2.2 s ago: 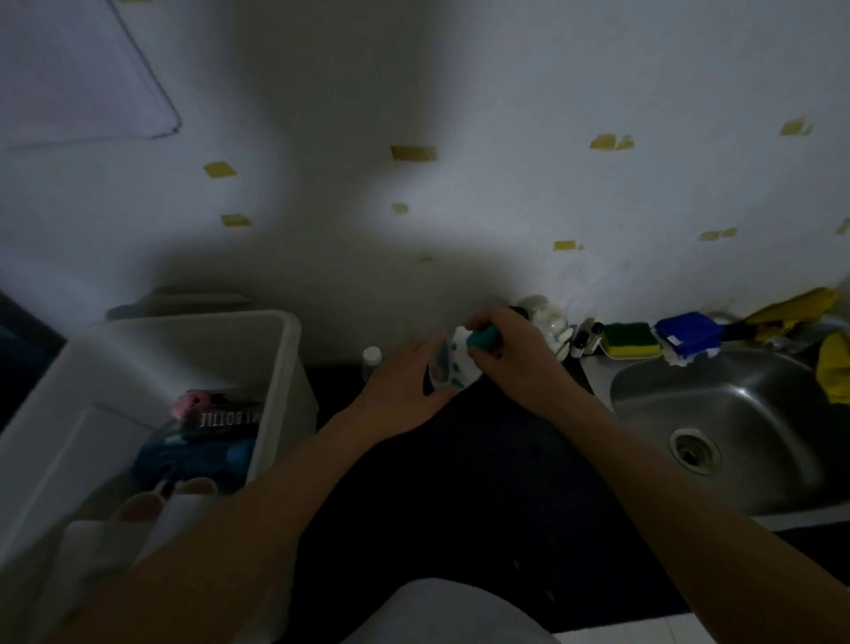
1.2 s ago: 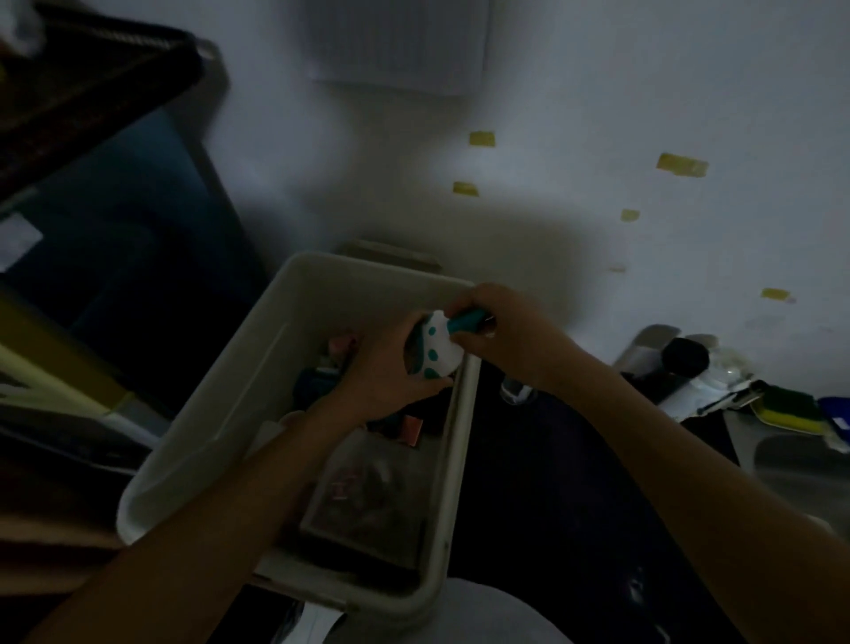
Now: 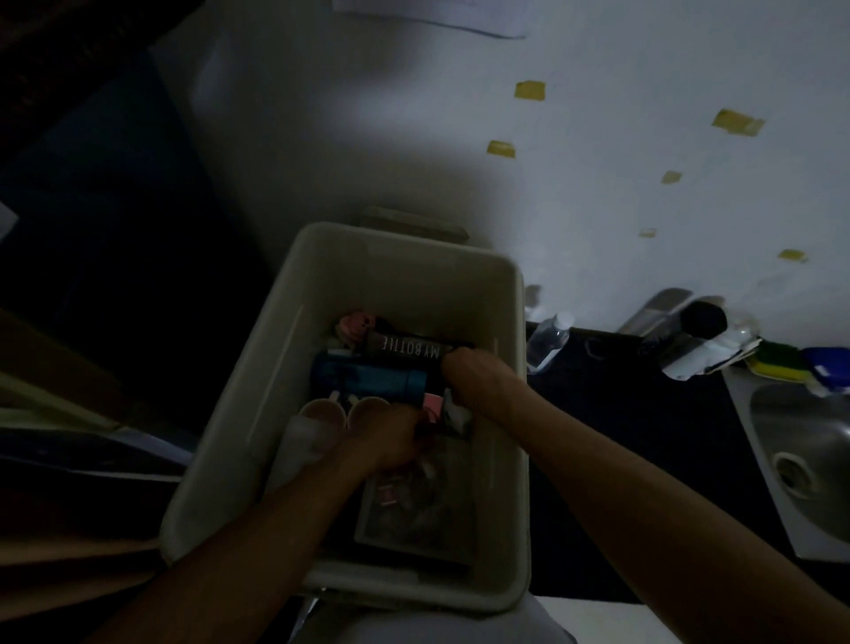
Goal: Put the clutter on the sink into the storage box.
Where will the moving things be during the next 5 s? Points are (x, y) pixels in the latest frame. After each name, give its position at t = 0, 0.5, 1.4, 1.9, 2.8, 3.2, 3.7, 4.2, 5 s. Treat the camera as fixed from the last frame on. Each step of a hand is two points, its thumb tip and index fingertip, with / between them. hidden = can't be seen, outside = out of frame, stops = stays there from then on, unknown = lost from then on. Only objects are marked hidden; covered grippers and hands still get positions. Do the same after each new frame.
small clear bottle with white cap: (547, 343) (547, 343) (547, 343) (547, 343) (547, 343) (551, 354) (576, 361) (605, 296) (425, 323)
left hand: (431, 434)/(420, 437) (430, 433)/(418, 444) (431, 433)/(429, 428) (460, 396)/(465, 379) (568, 368)/(565, 346) (548, 367)/(555, 350) (535, 370)/(559, 347) (590, 336)/(582, 295) (414, 356)/(410, 316)
right hand: (455, 387)/(448, 375) (459, 403)/(451, 383) (452, 406)/(445, 390) (498, 377)/(483, 360) (569, 350)/(563, 314) (567, 354)/(562, 341) (598, 346)/(588, 335) (656, 270)/(654, 248) (462, 313)/(458, 307)

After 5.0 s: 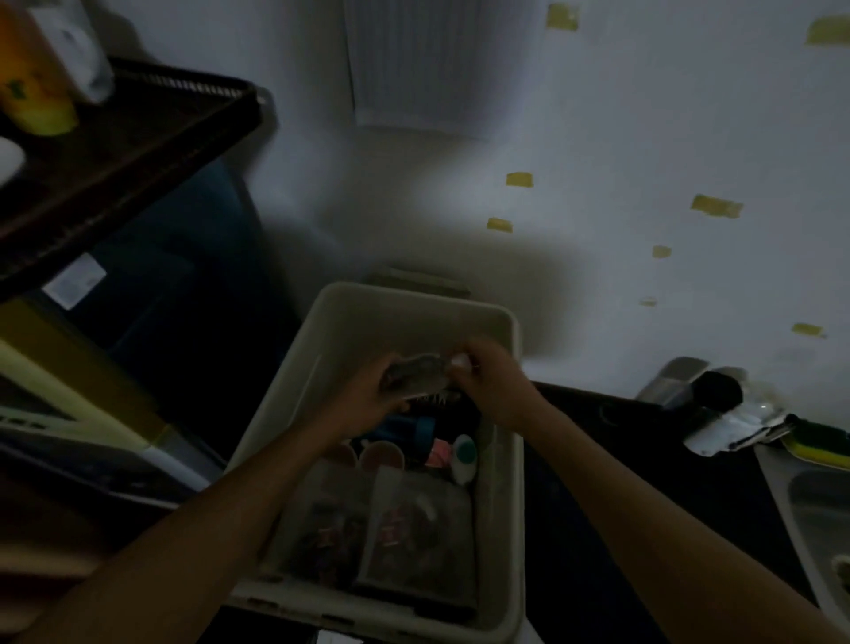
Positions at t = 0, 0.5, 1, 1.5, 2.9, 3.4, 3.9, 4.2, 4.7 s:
small clear bottle with white cap: (421, 374) (382, 434) (380, 456) (383, 455) hidden (388, 451) stops
smoky MY BOTTLE bottle with black cap: (697, 405) (697, 405) (697, 405) (697, 405) (697, 405) (697, 405) (689, 395) (669, 378) (651, 338)
left hand: (408, 404)/(408, 367) (370, 452)/(374, 424) (360, 457)/(364, 440) (372, 447)/(365, 439) (671, 414)/(671, 385) (695, 428)/(695, 409) (677, 413)/(681, 393) (663, 396)/(660, 362) (652, 368)/(639, 314)
right hand: (449, 366)/(446, 360) (410, 432)/(407, 421) (389, 456)/(390, 459) (403, 455)/(403, 450) (716, 427)/(707, 400) (714, 413)/(716, 368) (704, 407)/(696, 369) (702, 393)/(710, 351) (696, 365)/(720, 330)

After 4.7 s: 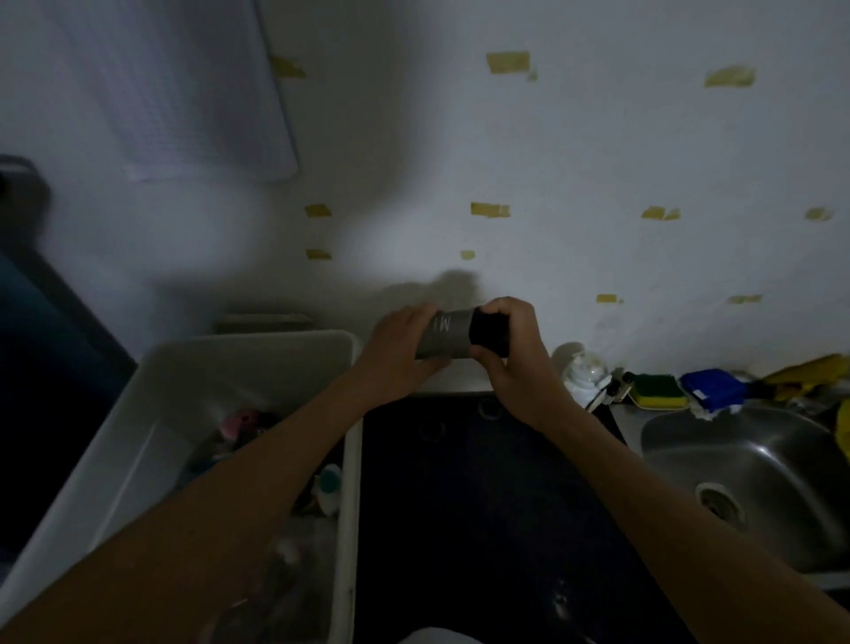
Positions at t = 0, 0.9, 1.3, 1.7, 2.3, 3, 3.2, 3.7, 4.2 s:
smoky MY BOTTLE bottle with black cap: (452, 333) (264, 428) (251, 462) (258, 464) (254, 421) (260, 407) (261, 404) (253, 403) (253, 403)
left hand: (451, 361)/(439, 313) (246, 458)/(247, 410) (223, 482)/(239, 445) (222, 484)/(241, 440) (229, 436)/(236, 393) (234, 440)/(239, 395) (238, 445)/(240, 394) (271, 417)/(275, 372) (389, 380)/(395, 341)
right hand: (477, 350)/(486, 315) (275, 450)/(281, 412) (256, 488)/(265, 440) (261, 493)/(271, 446) (275, 439)/(273, 405) (292, 425)/(284, 391) (288, 434)/(287, 394) (289, 408)/(281, 377) (424, 371)/(424, 338)

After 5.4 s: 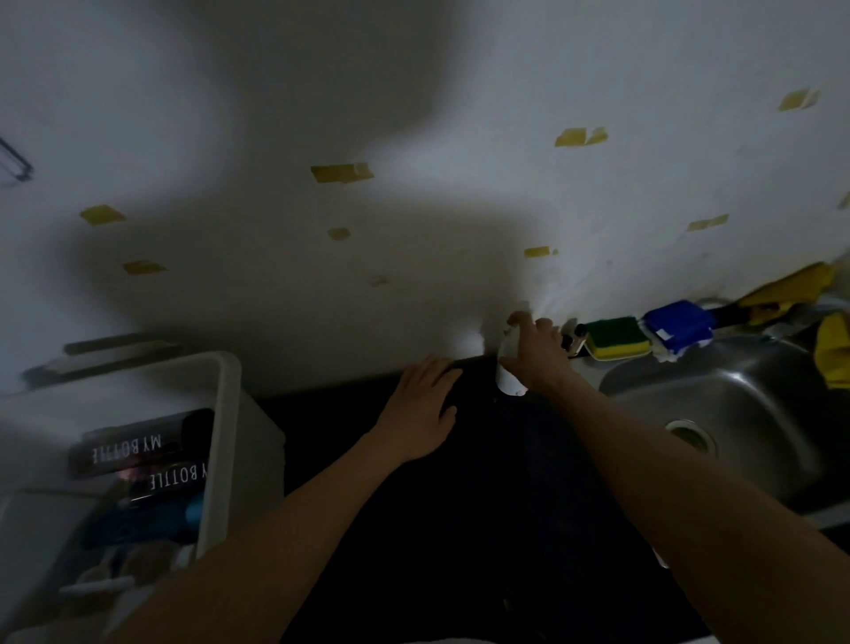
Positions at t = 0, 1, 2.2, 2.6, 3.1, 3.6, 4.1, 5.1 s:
white bottle with clear domed cap: (515, 361) (380, 353) (133, 487) (156, 499) (178, 505) (173, 501) (160, 508) (133, 508)
left hand: (453, 404)/(455, 366) (383, 416)/(362, 388) (83, 544)/(65, 500) (99, 563)/(100, 497) (117, 565)/(123, 497) (113, 562)/(113, 487) (65, 596)/(97, 507) (15, 643)/outside
right hand: (506, 357)/(511, 326) (354, 384)/(358, 314) (28, 556)/(54, 476) (105, 543)/(134, 477) (138, 536)/(166, 480) (141, 532)/(169, 471) (132, 564)/(142, 493) (38, 639)/(28, 572)

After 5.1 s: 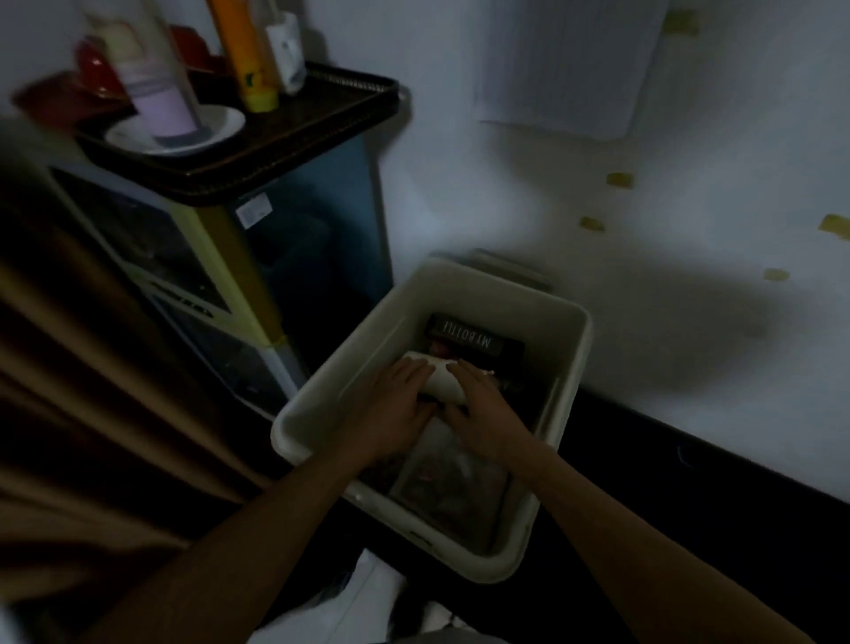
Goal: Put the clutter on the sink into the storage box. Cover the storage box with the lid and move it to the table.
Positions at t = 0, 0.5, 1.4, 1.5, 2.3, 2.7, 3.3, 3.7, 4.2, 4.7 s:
left hand: (432, 398)/(426, 362) (348, 474)/(330, 426) outside outside outside outside outside outside outside outside
right hand: (445, 405)/(450, 364) (365, 442)/(353, 402) outside outside outside outside outside outside outside outside

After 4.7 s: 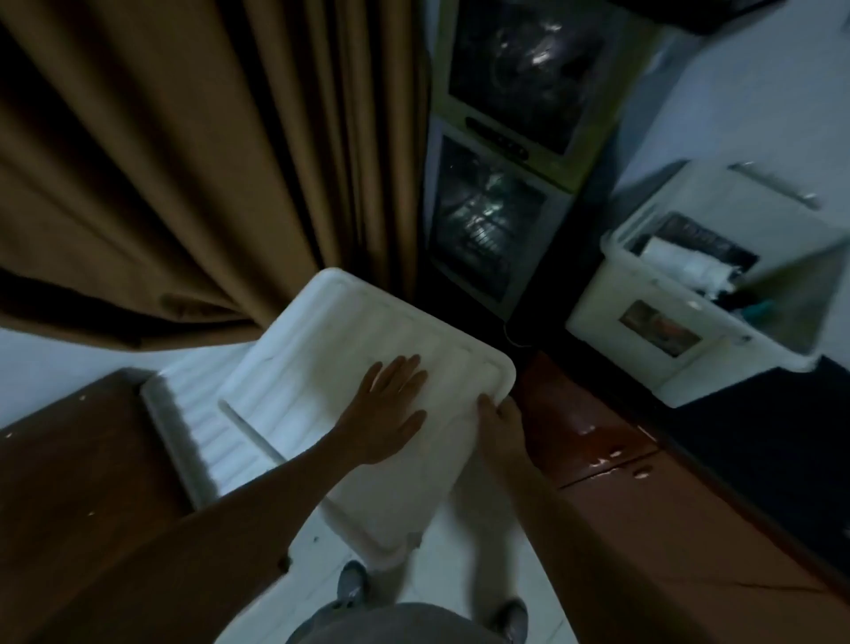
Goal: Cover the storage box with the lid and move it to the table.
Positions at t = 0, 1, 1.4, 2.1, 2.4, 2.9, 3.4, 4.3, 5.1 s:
white ribbed plastic box lid: (368, 405) (587, 358) (637, 325) (626, 290) (630, 289) (627, 291) (637, 286) (641, 286) (652, 290)
left hand: (423, 408)/(422, 367) (798, 374)/(779, 322) (812, 328)/(814, 293) (791, 284)/(779, 254) (803, 269)/(780, 240) (812, 243)/(774, 222) (810, 253)/(798, 231) (829, 262)/(807, 231) (829, 257)/(813, 229)
right hand: (484, 396)/(478, 394) outside/(833, 356) outside (849, 295)/outside (843, 274)/(845, 256) (840, 255)/(836, 249) (821, 232)/(811, 227) (807, 201)/(798, 195) (802, 190)/(789, 183)

